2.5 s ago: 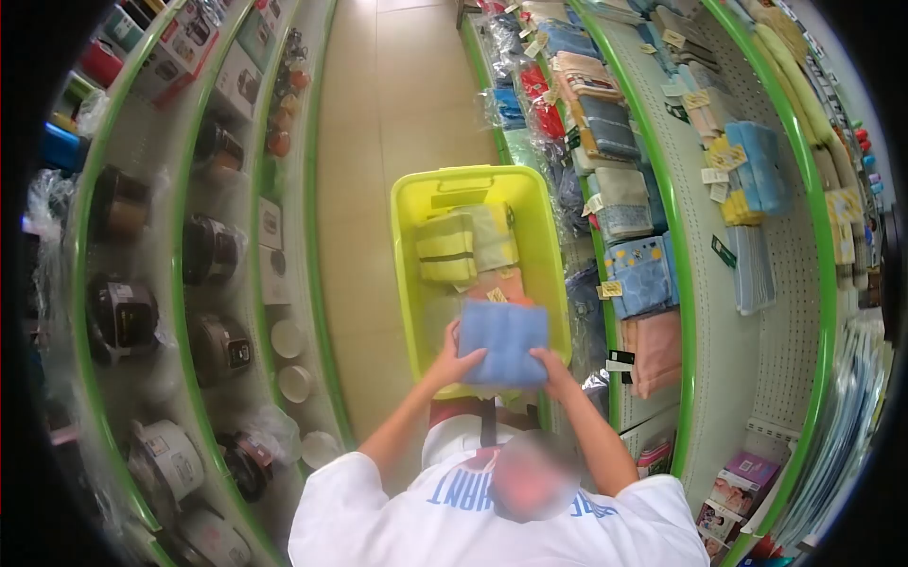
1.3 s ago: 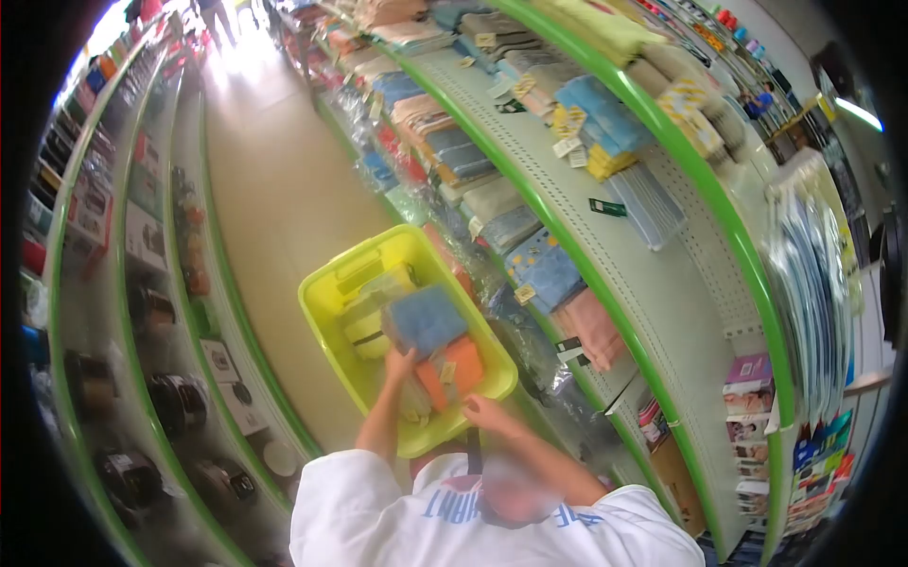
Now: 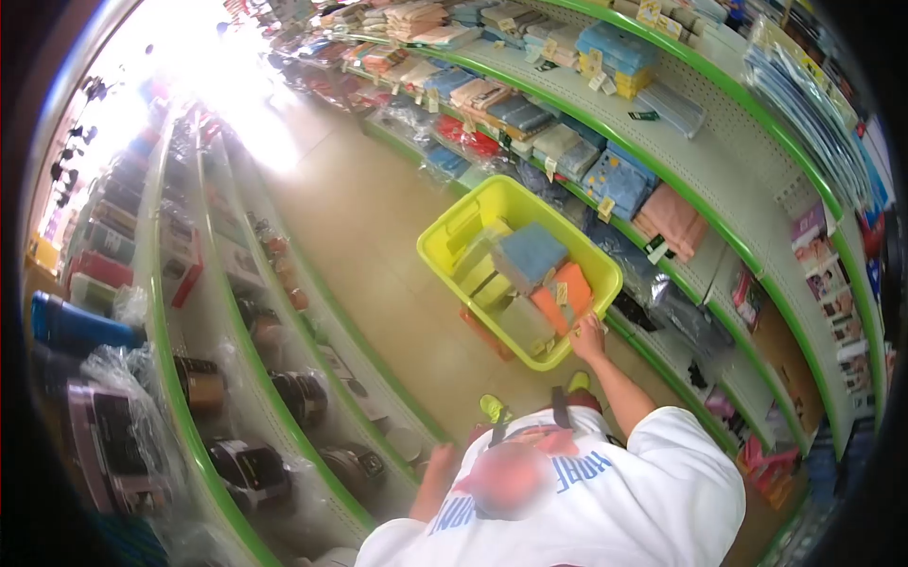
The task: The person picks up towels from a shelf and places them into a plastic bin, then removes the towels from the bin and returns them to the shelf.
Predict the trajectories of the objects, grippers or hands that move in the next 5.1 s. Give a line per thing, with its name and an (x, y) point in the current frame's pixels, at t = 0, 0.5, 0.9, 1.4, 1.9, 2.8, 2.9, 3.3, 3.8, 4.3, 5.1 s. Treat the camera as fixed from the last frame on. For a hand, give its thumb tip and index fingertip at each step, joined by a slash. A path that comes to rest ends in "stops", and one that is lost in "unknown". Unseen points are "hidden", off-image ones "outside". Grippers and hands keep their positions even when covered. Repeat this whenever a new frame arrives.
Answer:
blue-topped stack of folded towels: (531, 255) (531, 255) (531, 248) (530, 241) (520, 234) (481, 103) (476, 108) (468, 51) (472, 43) (468, 49) (459, 44)
left hand: (452, 442)/(456, 446) (419, 414)/(421, 413) (385, 401)/(386, 403) (374, 344)/(375, 345) (332, 303)/(334, 304) (431, 139)/(440, 143) (436, 116)/(448, 124) (432, 43)/(450, 51) (446, 48)/(459, 59) (443, 46)/(456, 51) (446, 47)/(454, 52)
right hand: (574, 333)/(577, 328) (554, 320)/(560, 317) (542, 259)/(538, 275) (545, 247)/(530, 259) (530, 246)/(525, 250) (484, 120)/(493, 123) (479, 116)/(484, 117) (475, 70)/(482, 74) (458, 47)/(471, 56) (452, 64)/(474, 70) (477, 41)/(498, 46)

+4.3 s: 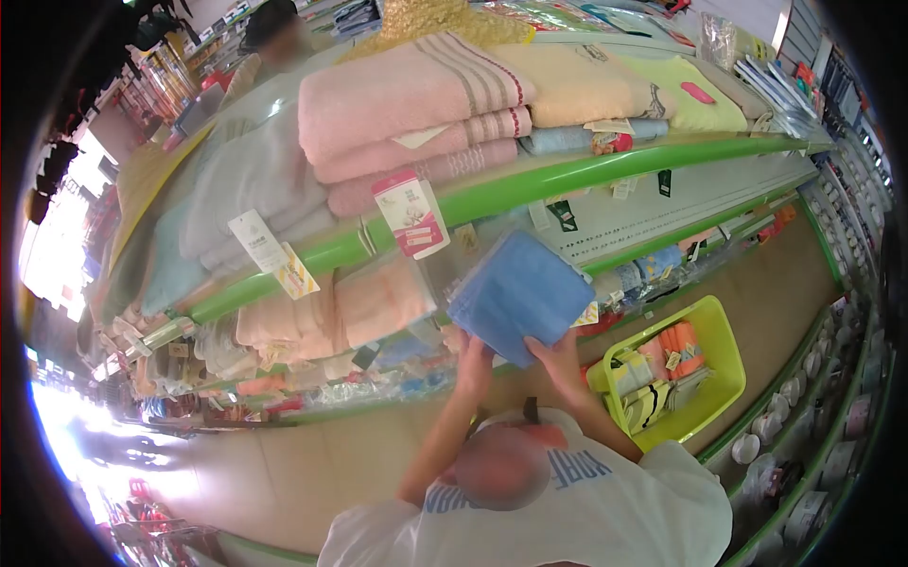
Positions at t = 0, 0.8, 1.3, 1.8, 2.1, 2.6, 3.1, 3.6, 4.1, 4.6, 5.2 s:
blue-topped stack of folded towels: (521, 296) (512, 305) (518, 270) (503, 244) (490, 246) (477, 248) (472, 242) (463, 242) (473, 239) (473, 254) (473, 254)
left hand: (477, 328)/(471, 310) (486, 326)/(465, 312) (496, 282)/(462, 264) (474, 241)/(464, 248) (460, 252)/(419, 233) (521, 299)/(523, 256) (520, 283)/(518, 232) (507, 283)/(493, 246) (503, 287)/(493, 250) (620, 411)/(625, 404) (647, 408)/(644, 386)
right hand: (528, 340)/(550, 314) (580, 284)/(573, 258) (569, 248)/(551, 237) (541, 228)/(536, 236) (528, 231)/(533, 235) (531, 237)/(513, 236) (529, 282)/(530, 261) (509, 220)/(493, 220) (600, 374)/(589, 377) (645, 466)/(638, 464) (665, 477)/(662, 477)

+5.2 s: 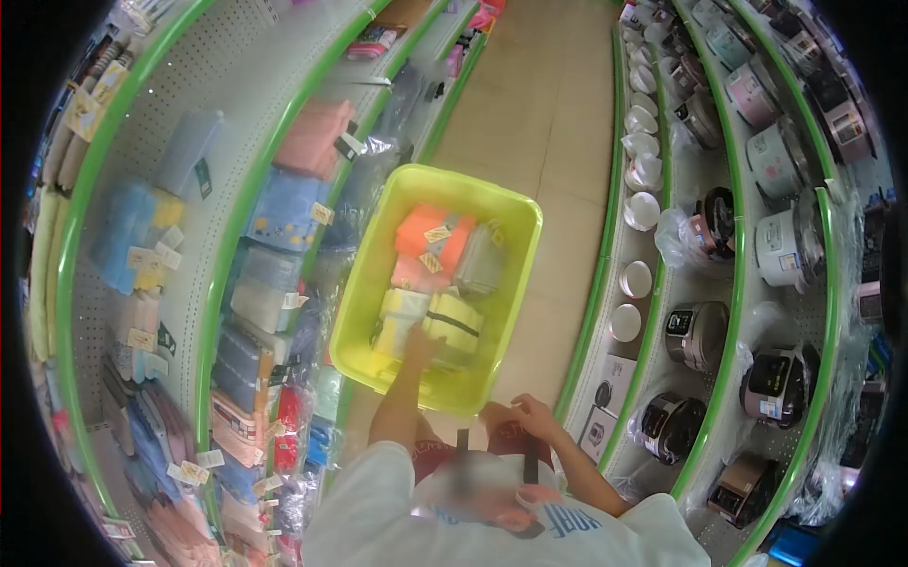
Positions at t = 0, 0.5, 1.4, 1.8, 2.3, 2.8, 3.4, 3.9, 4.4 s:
yellow towel stack with dark stripe: (453, 325) (457, 325) (210, 360) (221, 348) (180, 360) (175, 378) (178, 362) (181, 345) (153, 381)
left hand: (443, 339)/(420, 321) (457, 337)/(440, 319) (221, 417)/(214, 400) (212, 415)/(215, 394) (222, 425)/(218, 397) (200, 439)/(207, 415) (184, 427)/(196, 409) (178, 447)/(196, 431) (169, 455)/(148, 439)
right hand: (514, 408)/(517, 401) (517, 417)/(517, 412) (205, 368)/(213, 350) (198, 352)/(204, 322) (130, 349)/(134, 315) (140, 370)/(113, 333) (165, 353)/(178, 320) (166, 333)/(176, 313) (136, 367)/(135, 340)

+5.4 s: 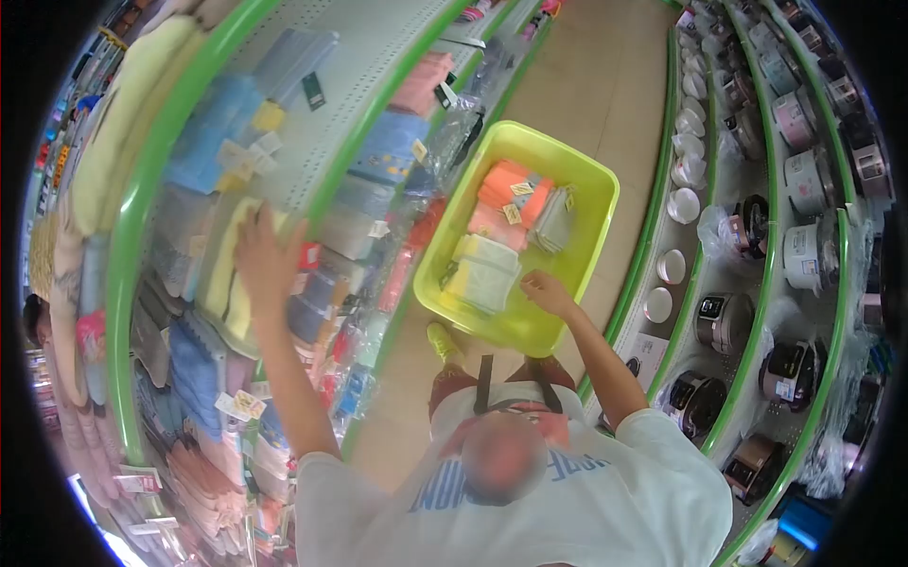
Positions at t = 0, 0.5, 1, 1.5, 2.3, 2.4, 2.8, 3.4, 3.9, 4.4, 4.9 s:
white towel stack with yellow edges: (481, 275) (480, 275) (478, 269) (505, 266) (550, 275) (560, 279) (566, 271) (481, 298) (311, 128) stops
left hand: (299, 228)/(263, 204) (487, 369)/(479, 357) (449, 370)/(446, 364) (441, 348)/(440, 342) (498, 270)/(519, 271) (502, 273)/(523, 271) (505, 281)/(534, 271) (446, 343)/(413, 333) (312, 169)/(300, 187) (321, 168)/(343, 163) (330, 165)/(353, 159)
right hand: (521, 288)/(525, 284) (492, 274)/(506, 276) (491, 271)/(488, 271) (521, 273)/(511, 275) (600, 282)/(578, 281) (611, 275)/(585, 275) (608, 242)/(577, 237) (506, 253)/(485, 259) (277, 98)/(259, 80) (327, 92)/(356, 82) (341, 92)/(360, 94)

